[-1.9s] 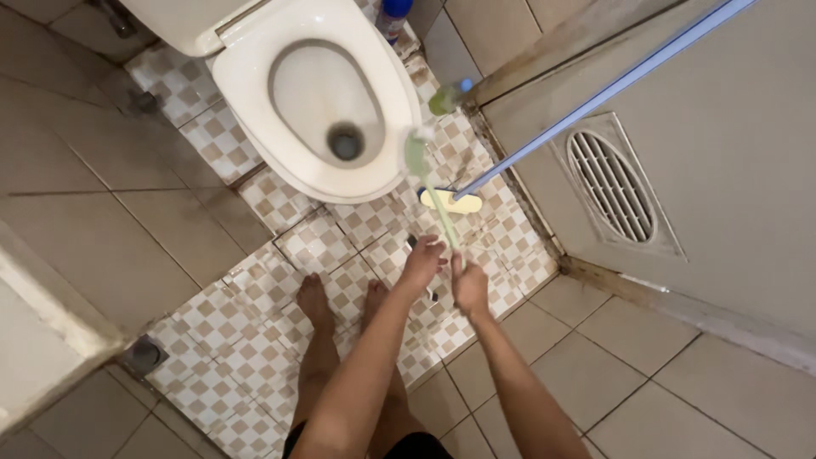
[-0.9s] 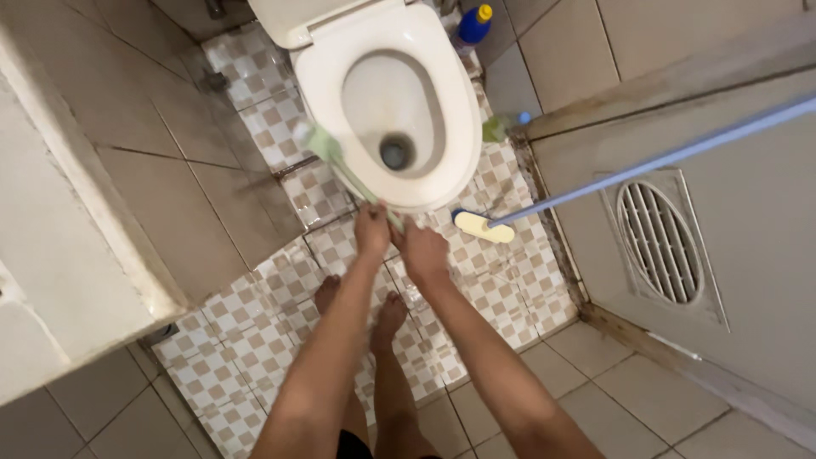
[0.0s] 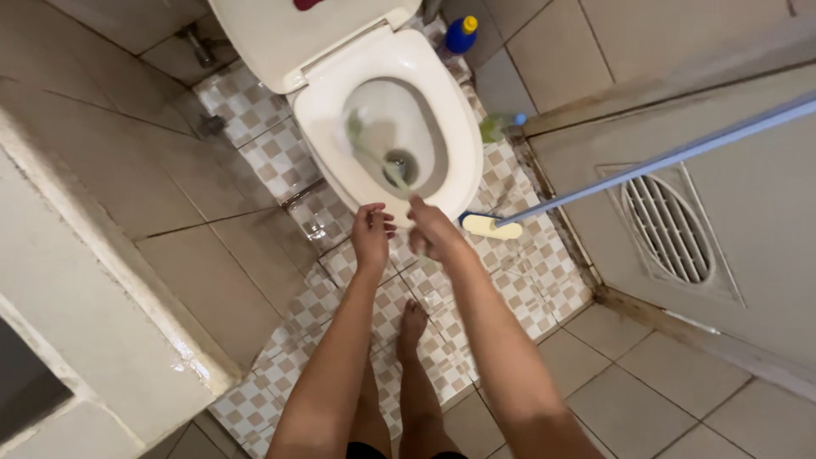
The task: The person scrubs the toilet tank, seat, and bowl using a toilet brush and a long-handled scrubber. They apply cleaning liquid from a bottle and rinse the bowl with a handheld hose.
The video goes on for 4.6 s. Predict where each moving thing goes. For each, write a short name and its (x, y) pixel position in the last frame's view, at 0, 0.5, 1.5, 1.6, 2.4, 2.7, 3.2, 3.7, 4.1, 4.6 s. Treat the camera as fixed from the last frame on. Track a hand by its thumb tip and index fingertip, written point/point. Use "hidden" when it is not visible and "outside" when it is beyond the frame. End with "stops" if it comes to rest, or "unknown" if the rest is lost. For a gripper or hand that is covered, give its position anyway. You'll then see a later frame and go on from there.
light green toilet brush: (385, 166) (479, 182) (571, 151) (579, 132) outside (479, 34) outside outside outside (371, 37)
white toilet seat: (389, 128) (386, 132) (398, 101) (392, 76) outside outside outside outside outside outside
left hand: (379, 213)/(384, 209) (379, 222)/(381, 224) (345, 155)/(358, 181) (318, 111)/(335, 145) (206, 9)/(238, 31) outside outside outside outside outside
right hand: (415, 197)/(403, 221) (522, 236)/(521, 250) (571, 267)/(550, 258) (572, 250)/(545, 243) (547, 121)/(515, 138) (474, 117)/(453, 137) (241, 8)/(228, 43) outside/(277, 5) (342, 11)/(322, 22) (350, 61)/(343, 58)

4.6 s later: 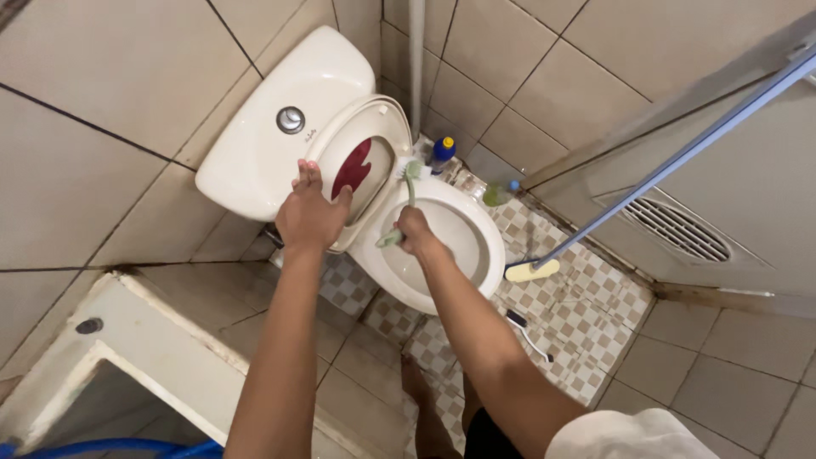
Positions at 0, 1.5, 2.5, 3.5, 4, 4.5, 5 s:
light green toilet brush: (411, 196) (359, 280) (386, 251) (369, 247) (372, 254) (391, 241) (453, 219)
white toilet seat: (357, 170) (371, 188) stops
left hand: (346, 191)/(311, 164) (358, 322)/(359, 310) (386, 327)/(388, 316) (377, 363)/(382, 353) (386, 355)/(391, 348) (395, 361)/(401, 352) (419, 327)/(425, 321)
right hand: (402, 214)/(397, 213) (379, 321)/(390, 314) (419, 253)/(415, 245) (406, 238)/(405, 232) (397, 249)/(399, 251) (412, 242)/(414, 243) (491, 227)/(485, 247)

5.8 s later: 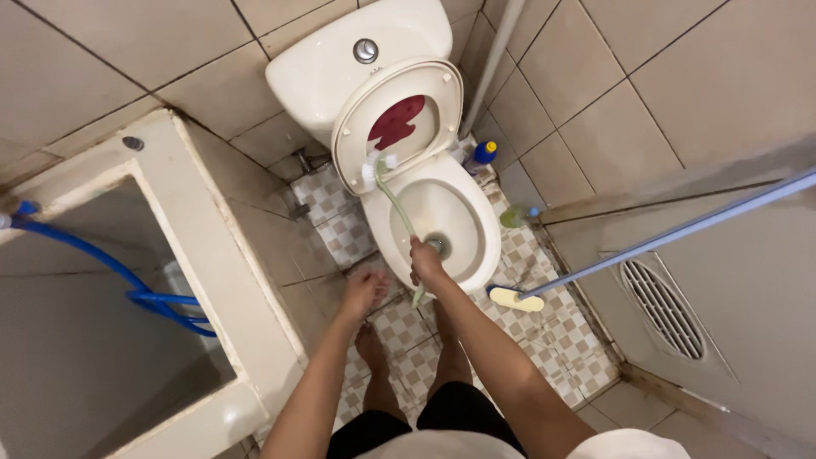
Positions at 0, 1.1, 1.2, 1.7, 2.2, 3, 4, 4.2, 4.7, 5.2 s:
light green toilet brush: (404, 217) (498, 159) (502, 153) (523, 140) (495, 186) (440, 192) (397, 224) (450, 201) (435, 204) (417, 222)
left hand: (378, 275)/(384, 277) (405, 269)/(412, 269) (411, 267)/(418, 268) (412, 277)/(420, 277) (407, 276)/(411, 278) (379, 242)/(373, 236) (367, 279)/(364, 272) (395, 283)/(390, 266) (397, 270)/(388, 255) (403, 273)/(400, 261)
right hand: (413, 234)/(412, 255) (517, 168)/(520, 171) (526, 163)/(526, 165) (543, 151)/(551, 155) (506, 202)/(505, 222) (431, 208)/(417, 219) (394, 234)/(378, 248) (446, 210)/(429, 227) (423, 220)/(410, 240) (417, 227)/(411, 244)

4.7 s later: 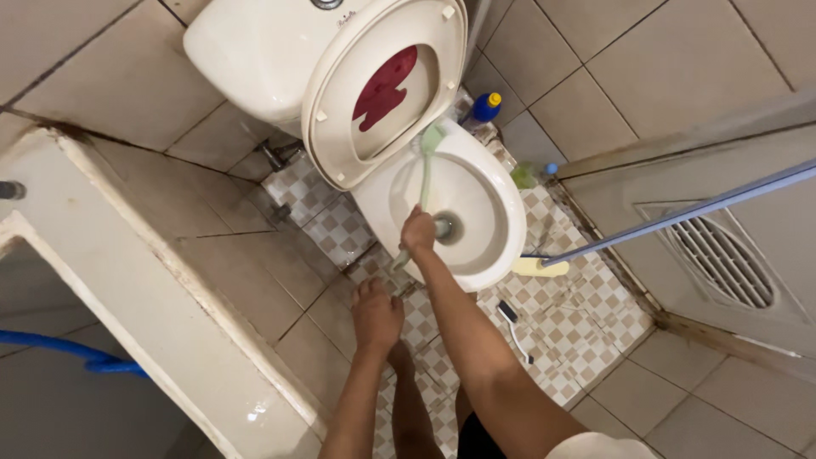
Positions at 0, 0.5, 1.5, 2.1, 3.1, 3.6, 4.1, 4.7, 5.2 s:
light green toilet brush: (425, 191) (406, 217) (416, 214) (392, 255) (452, 290) (451, 290) (480, 303) (565, 289) (561, 281)
left hand: (393, 298)/(378, 280) (401, 297)/(395, 281) (425, 286)/(420, 285) (398, 315)/(392, 306) (455, 309)/(451, 300) (483, 315)/(463, 304) (514, 332)/(492, 321) (572, 331)/(558, 315) (565, 314)/(560, 311)
right hand: (413, 215)/(401, 241) (408, 225)/(404, 245) (418, 237)/(418, 259) (418, 288)/(433, 289) (473, 319)/(481, 319) (496, 331)/(495, 325) (519, 351)/(522, 343) (580, 325)/(590, 334) (576, 322)/(580, 338)

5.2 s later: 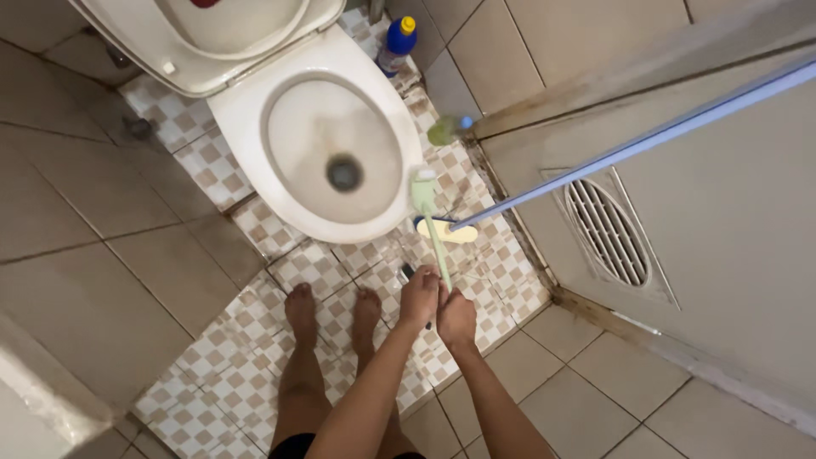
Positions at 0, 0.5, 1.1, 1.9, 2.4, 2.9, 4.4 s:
light green toilet brush: (435, 238) (421, 184) (380, 130) (295, 156) (339, 186) (395, 140) (396, 154)
left hand: (433, 275)/(432, 271) (413, 232)/(424, 230) (386, 245)/(392, 233) (289, 248)/(297, 243) (317, 245)/(319, 242) (334, 253)/(341, 253) (324, 250)/(331, 253)
right hand: (442, 284)/(447, 301) (423, 220)/(433, 224) (387, 162)/(401, 181) (315, 174)/(312, 197) (349, 181)/(363, 198) (404, 153)/(405, 153) (395, 158)/(407, 155)

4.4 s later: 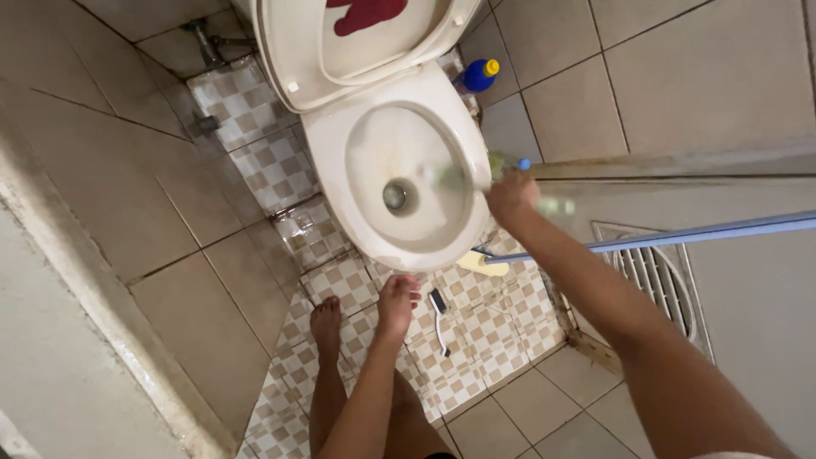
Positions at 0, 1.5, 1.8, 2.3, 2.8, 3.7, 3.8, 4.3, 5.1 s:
light green toilet brush: (487, 190) (413, 217) (469, 150) (419, 169) (475, 216) (457, 245) (464, 245) (421, 208) (428, 196)
left hand: (407, 278)/(413, 282) (401, 270)/(403, 269) (406, 275)/(409, 277) (406, 276)/(408, 277) (404, 278)/(408, 279) (404, 290)/(407, 290) (403, 291)/(405, 292) (397, 299)/(400, 300) (396, 284)/(400, 283)
right hand: (487, 195)/(496, 193) (424, 223)/(444, 243) (468, 153)/(485, 166) (420, 173)/(442, 185) (473, 225)/(488, 216) (470, 259)/(460, 258) (466, 263)/(464, 267) (436, 224)/(435, 240) (438, 206)/(434, 210)

